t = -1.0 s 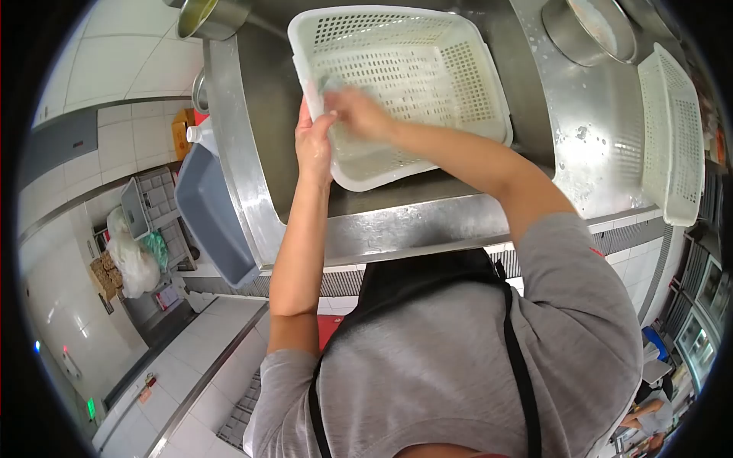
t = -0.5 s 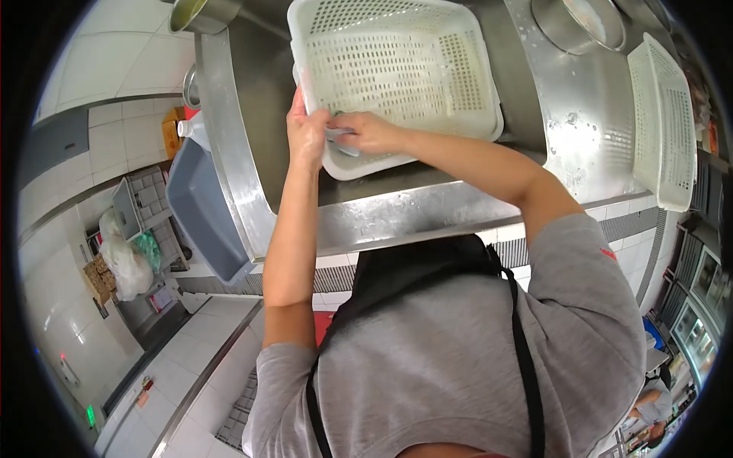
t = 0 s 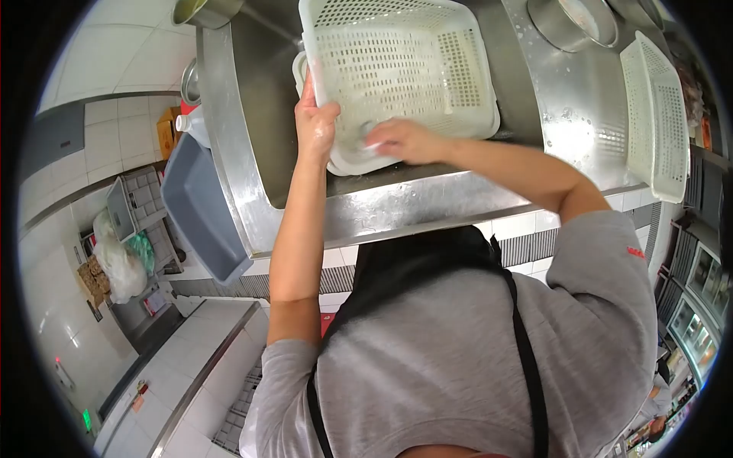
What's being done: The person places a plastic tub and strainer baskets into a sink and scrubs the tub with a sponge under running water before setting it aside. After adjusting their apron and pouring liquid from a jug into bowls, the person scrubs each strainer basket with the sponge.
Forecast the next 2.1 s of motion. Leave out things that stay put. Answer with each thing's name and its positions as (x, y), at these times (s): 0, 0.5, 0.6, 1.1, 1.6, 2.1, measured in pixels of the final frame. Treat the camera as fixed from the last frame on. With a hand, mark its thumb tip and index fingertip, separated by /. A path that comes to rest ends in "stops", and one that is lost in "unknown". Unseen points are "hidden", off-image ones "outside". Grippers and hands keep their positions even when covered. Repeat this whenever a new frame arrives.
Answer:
gray scrubbing sponge: (372, 139) (359, 144) (370, 139) (405, 109) (436, 79) (419, 55)
right hand: (378, 148)/(371, 143) (376, 151)/(370, 147) (377, 144)/(366, 137) (409, 117)/(400, 110) (423, 86)/(417, 79) (420, 62)/(413, 54)

